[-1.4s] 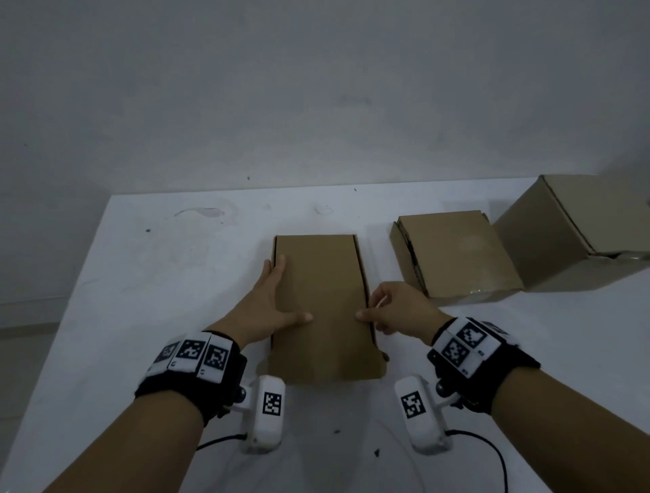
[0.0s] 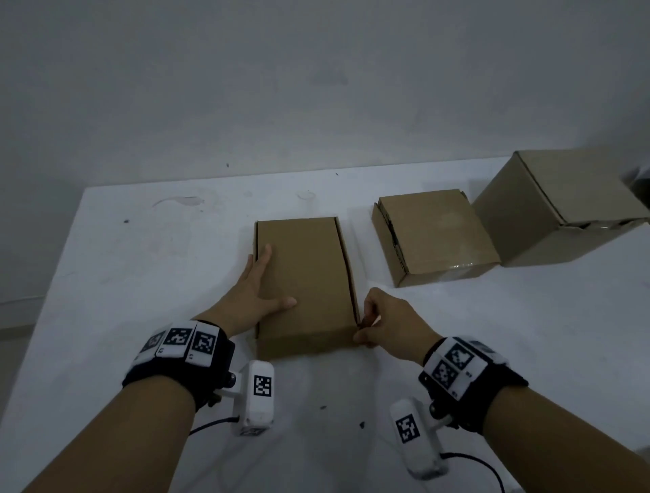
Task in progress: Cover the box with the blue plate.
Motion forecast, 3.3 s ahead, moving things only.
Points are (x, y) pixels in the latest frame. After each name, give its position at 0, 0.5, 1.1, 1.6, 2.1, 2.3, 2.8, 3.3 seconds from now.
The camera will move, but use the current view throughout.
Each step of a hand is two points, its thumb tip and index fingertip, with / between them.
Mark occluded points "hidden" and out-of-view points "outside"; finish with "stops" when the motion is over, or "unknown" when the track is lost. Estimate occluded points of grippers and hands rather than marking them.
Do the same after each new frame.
flat rectangular cardboard box: (303, 285) (301, 281) (299, 277) (299, 277) (292, 276) (292, 275) stops
left hand: (301, 300)/(266, 239) (254, 282)/(250, 278) (253, 330)/(251, 328) (248, 335)/(244, 318) (251, 352)/(244, 320) (255, 339)/(253, 287) (265, 268)/(248, 238) (270, 274)/(252, 236)
right hand: (356, 338)/(369, 318) (314, 338)/(295, 278) (309, 334)/(293, 277) (309, 334)/(293, 277) (303, 334)/(287, 278) (304, 332)/(288, 277) (274, 344)/(283, 273) (256, 334)/(272, 275)

